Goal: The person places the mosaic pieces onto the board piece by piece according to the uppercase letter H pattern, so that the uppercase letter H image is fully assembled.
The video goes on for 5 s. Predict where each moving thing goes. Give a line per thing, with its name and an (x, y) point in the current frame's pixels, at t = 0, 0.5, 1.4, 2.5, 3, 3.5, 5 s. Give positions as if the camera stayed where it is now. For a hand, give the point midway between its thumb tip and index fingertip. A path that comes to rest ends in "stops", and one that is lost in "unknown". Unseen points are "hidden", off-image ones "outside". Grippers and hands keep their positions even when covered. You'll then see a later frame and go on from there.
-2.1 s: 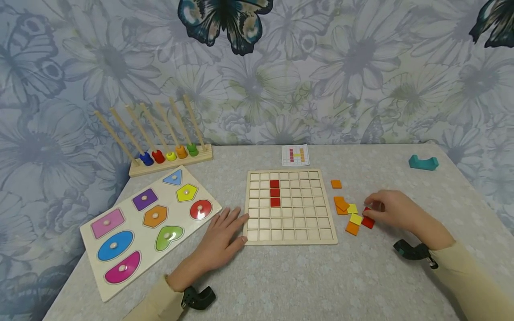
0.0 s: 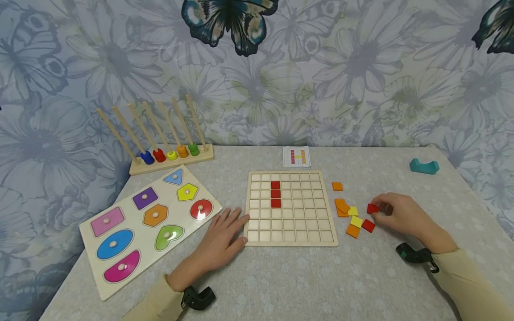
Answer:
red square mosaic tile: (373, 209) (373, 208) (337, 197) (285, 205) (279, 205) (278, 207) (276, 213)
right hand: (366, 212) (366, 211) (331, 201) (278, 208) (273, 207) (272, 209) (271, 215)

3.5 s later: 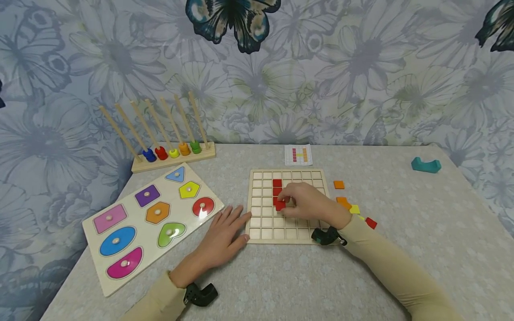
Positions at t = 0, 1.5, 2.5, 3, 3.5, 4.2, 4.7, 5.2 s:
right hand: (274, 207) (273, 212) (274, 209) (281, 201) (318, 195) (354, 211) (361, 223) (363, 224)

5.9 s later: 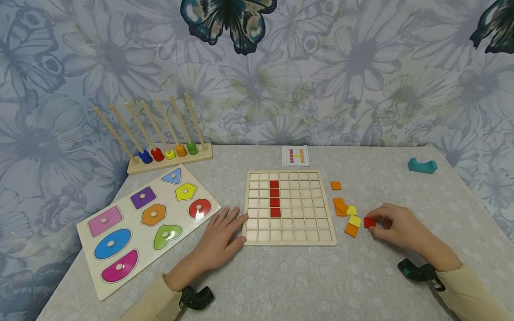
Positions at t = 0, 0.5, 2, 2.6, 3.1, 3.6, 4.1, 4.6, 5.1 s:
red square mosaic tile: (369, 222) (370, 222) (322, 204) (294, 212) (291, 214) (284, 217) (279, 219) (276, 220) (275, 222)
right hand: (362, 224) (362, 224) (315, 209) (287, 214) (283, 216) (276, 220) (272, 222) stops

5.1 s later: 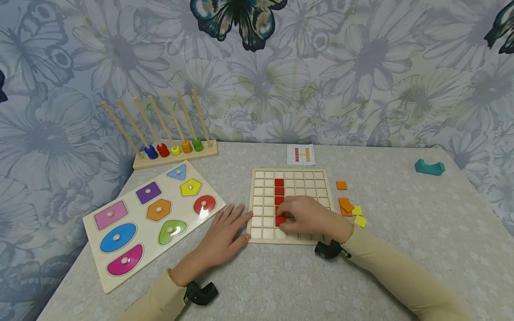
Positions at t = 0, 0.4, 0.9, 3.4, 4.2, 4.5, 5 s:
yellow square mosaic tile: (361, 221) (361, 221) hidden (365, 220) (366, 219) (366, 218) (362, 211)
right hand: (275, 223) (274, 223) (291, 214) (358, 224) (359, 222) (360, 220) (355, 213)

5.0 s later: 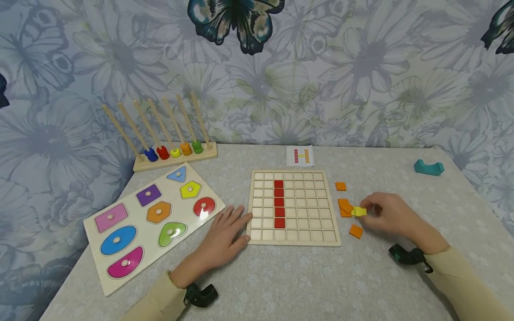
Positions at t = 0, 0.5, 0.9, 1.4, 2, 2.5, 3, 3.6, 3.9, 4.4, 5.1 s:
yellow square mosaic tile: (361, 211) (347, 204) (334, 201) (317, 197) (303, 197) (293, 201) stops
right hand: (354, 214) (342, 208) (328, 203) (311, 200) (296, 199) (287, 203) (285, 203) (284, 204) (289, 200) (320, 198) (347, 207)

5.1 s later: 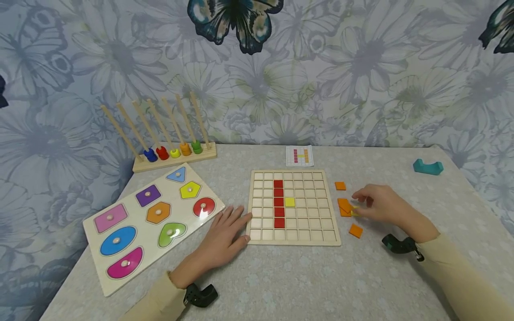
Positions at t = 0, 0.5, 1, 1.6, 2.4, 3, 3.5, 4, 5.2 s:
yellow square mosaic tile: (355, 212) (355, 210) (359, 207) (361, 206) (355, 198) (329, 197) (312, 196) (303, 200) (300, 200)
right hand: (346, 206) (348, 211) (352, 209) (353, 209) (348, 201) (323, 198) (306, 198) (298, 201) (295, 201)

